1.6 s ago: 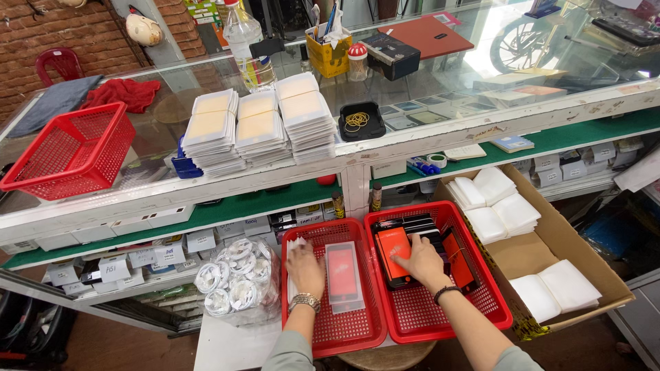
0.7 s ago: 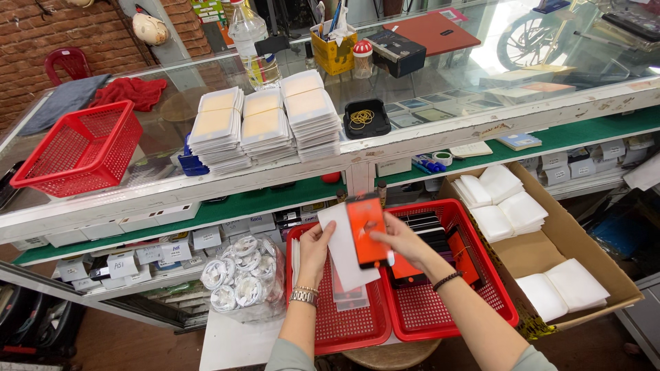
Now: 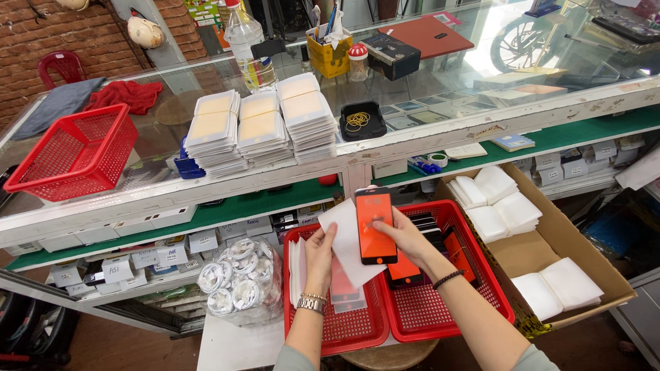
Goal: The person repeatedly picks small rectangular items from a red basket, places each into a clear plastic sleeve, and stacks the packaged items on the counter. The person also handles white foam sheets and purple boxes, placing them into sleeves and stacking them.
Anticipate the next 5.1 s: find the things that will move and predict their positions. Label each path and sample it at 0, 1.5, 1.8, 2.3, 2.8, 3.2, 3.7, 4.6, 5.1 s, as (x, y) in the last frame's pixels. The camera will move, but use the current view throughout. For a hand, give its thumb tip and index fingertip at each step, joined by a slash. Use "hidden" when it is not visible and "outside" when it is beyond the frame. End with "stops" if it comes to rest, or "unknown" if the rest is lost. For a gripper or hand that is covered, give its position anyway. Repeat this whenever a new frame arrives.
orange phone screen glass: (375, 226) (353, 269) (349, 280) (349, 280) (349, 280) (349, 280) (349, 280) hidden hidden
translucent plastic sleeve: (349, 244) (353, 269) (349, 280) (349, 280) (349, 280) (349, 280) (349, 280) hidden hidden
orange phone screen glass: (403, 268) (403, 268) (395, 253) (407, 232) (390, 195) (385, 185) (379, 193) (347, 276) (346, 293)
translucent plastic sleeve: hidden hidden hidden (312, 241) (347, 244) (356, 245) (355, 252) (347, 276) (346, 293)
orange phone screen glass: hidden hidden hidden (397, 259) (397, 259) (397, 259) (397, 259) (394, 254) (410, 245)
left hand: (334, 225)/(339, 224) (351, 236)/(351, 237) (326, 251)/(312, 231) (307, 239)/(302, 242) (343, 221)/(345, 222) (356, 232)/(357, 229) (351, 230)/(357, 231) (340, 253)/(321, 241) (304, 247)/(302, 243)
right hand: (374, 222)/(371, 213) (374, 242)/(378, 222) (389, 261)/(410, 237) (403, 229)/(403, 223) (393, 199)/(389, 191) (388, 191)/(390, 183) (383, 202)/(382, 191) (388, 261)/(410, 237) (406, 244)/(410, 242)

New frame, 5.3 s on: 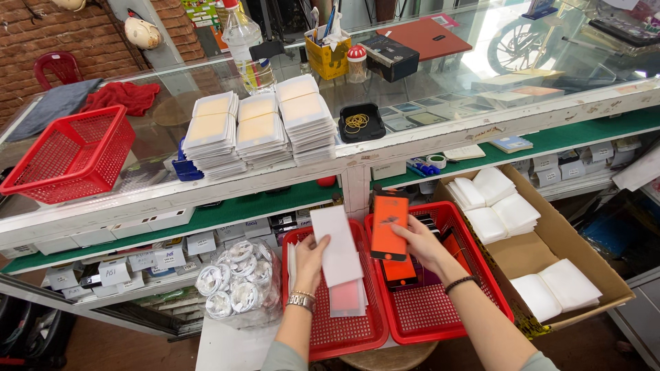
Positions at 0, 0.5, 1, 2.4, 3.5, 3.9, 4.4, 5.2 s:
orange phone screen glass: (390, 226) (393, 183) (379, 191) (345, 279) (344, 294) (344, 294) hidden hidden
translucent plastic sleeve: (336, 245) (352, 259) (364, 264) (345, 279) (344, 294) (344, 294) hidden hidden
orange phone screen glass: (398, 269) (398, 269) (398, 269) (395, 256) (363, 239) (378, 187) (358, 221) (334, 284)
translucent plastic sleeve: hidden hidden hidden hidden (337, 253) (355, 245) (351, 269) (334, 284)
left hand: (330, 236)/(329, 235) (353, 235)/(355, 233) (367, 243)/(368, 239) (350, 247)/(334, 240) (327, 227)/(328, 226) (356, 240)/(357, 238) (349, 240)/(356, 243) (302, 256)/(296, 240)
right hand: (394, 225)/(391, 217) (394, 192)/(394, 178) (381, 197)/(380, 183) (386, 254)/(407, 227) (367, 236)/(366, 226) (384, 193)/(384, 179) (369, 204)/(383, 182) (389, 263)/(411, 237)

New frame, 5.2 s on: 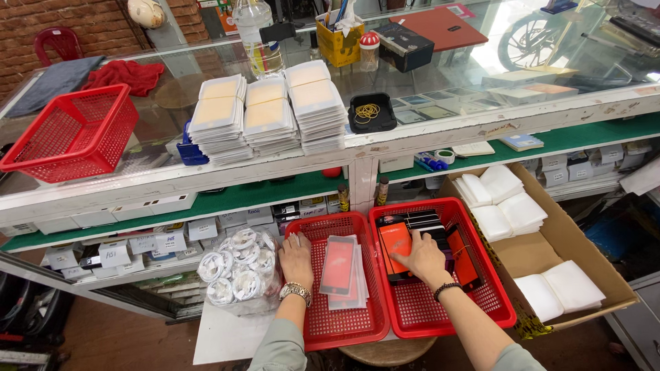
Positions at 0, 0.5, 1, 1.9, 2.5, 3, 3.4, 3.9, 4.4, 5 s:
orange phone screen glass: (396, 247) (395, 218) (365, 227) (396, 184) (369, 215) (352, 265) (352, 277) stops
translucent plastic sleeve: hidden (318, 243) (336, 229) (360, 251) (361, 262) (352, 265) (352, 277) stops
orange phone screen glass: hidden (398, 255) (398, 255) (398, 255) (398, 255) (398, 255) (395, 251) (408, 225) (403, 178) (391, 187)
translucent plastic sleeve: hidden hidden hidden hidden hidden hidden (323, 261) (341, 236) (356, 235) (361, 247)
left hand: (303, 246)/(298, 230) (308, 232)/(304, 236) (331, 222)/(333, 223) (358, 233)/(359, 230) (355, 233)/(361, 233) (336, 258)/(333, 243) (327, 263)/(311, 255) (334, 235)/(328, 227) (353, 231)/(355, 232) (355, 234)/(360, 234)
right hand: (391, 257)/(413, 232) (395, 218)/(394, 208) (366, 227)/(362, 218) (394, 190)/(396, 176) (379, 188)/(375, 171) (384, 240)/(395, 218) (387, 257)/(410, 229) (409, 220)/(412, 214) (407, 182)/(407, 168) (397, 192)/(398, 173)

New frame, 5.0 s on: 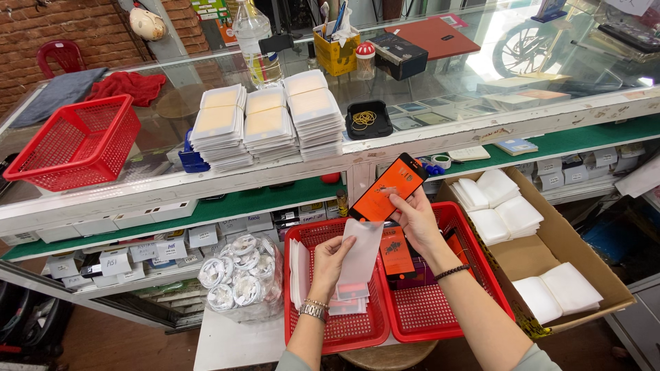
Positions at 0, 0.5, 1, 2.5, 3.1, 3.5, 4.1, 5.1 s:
orange phone screen glass: (388, 191) (380, 195) (363, 232) hidden (351, 294) (351, 294) hidden hidden
translucent plastic sleeve: (360, 251) (359, 263) (357, 266) hidden (351, 294) (351, 294) hidden hidden
orange phone screen glass: (396, 251) (396, 251) (396, 251) (401, 212) (380, 197) (375, 202) (344, 260) hidden
left hand: (354, 238)/(359, 239) (352, 239)/(358, 242) (352, 238)/(357, 238) (339, 233)/(342, 235) (350, 235)/(356, 234) (350, 234)/(357, 234) (340, 225)/(342, 224) (352, 269)/(341, 275)
right hand: (394, 196)/(396, 178) (385, 198)/(387, 179) (374, 203)/(365, 193) (408, 211)/(412, 208) (387, 206)/(389, 190) (381, 209)/(381, 185) (354, 237)/(353, 214) (343, 275)/(358, 254)

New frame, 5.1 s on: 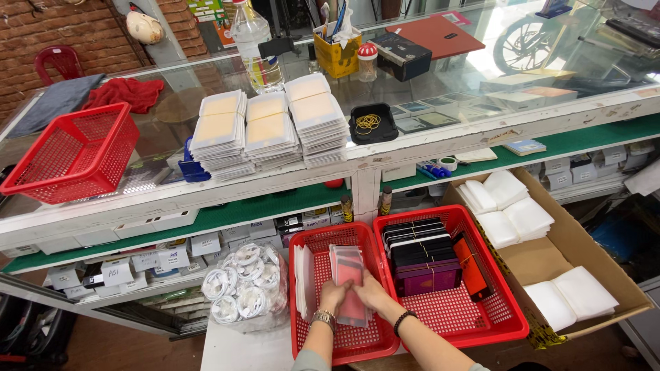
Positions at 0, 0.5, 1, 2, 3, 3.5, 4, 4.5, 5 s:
stack of sleeved orange screens: (350, 285) (345, 260) (347, 260) (351, 256) (318, 267) (335, 256) (348, 269) (319, 230) (280, 133)
thin rubber band: hidden hidden hidden hidden (350, 262) (353, 243) (348, 208) (317, 225) (279, 127)
left hand: (357, 273)/(346, 279) (347, 272)/(329, 244) (351, 267)/(340, 241) (346, 246)/(349, 241) (311, 259)/(319, 255) (327, 249)/(336, 243) (354, 267)/(349, 241) (314, 225)/(306, 213) (278, 164)/(256, 143)
right hand: (348, 281)/(363, 258) (353, 268)/(357, 239) (355, 249)/(359, 235) (371, 249)/(363, 247) (344, 271)/(340, 265) (355, 243)/(353, 238) (354, 199)/(344, 212) (345, 241)/(340, 225) (307, 164)/(301, 159)

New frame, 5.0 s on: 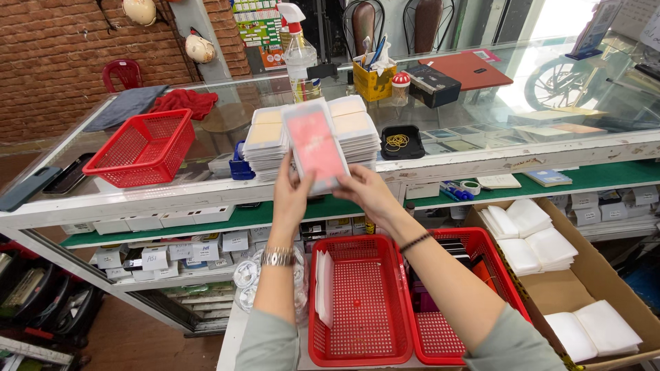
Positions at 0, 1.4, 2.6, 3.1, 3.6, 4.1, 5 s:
stack of sleeved orange screens: (316, 145) (303, 126) stops
bundle of orange phone screens: (485, 276) (485, 276) (485, 284) (424, 252) (399, 275) (407, 257) (429, 272)
thin rubber band: (316, 140) (303, 121) stops
left hand: (312, 172)/(293, 153) (401, 277)/(403, 267) (421, 304)/(425, 285) (414, 251)/(424, 246) (395, 282)/(406, 285) (401, 256)/(408, 252) (341, 261)/(338, 257)
right hand: (338, 175)/(333, 170) (431, 281)/(434, 277) (483, 273)/(484, 266) (427, 249)/(429, 228) (394, 273)/(401, 277) (414, 263)/(407, 260) (437, 268)/(432, 267)

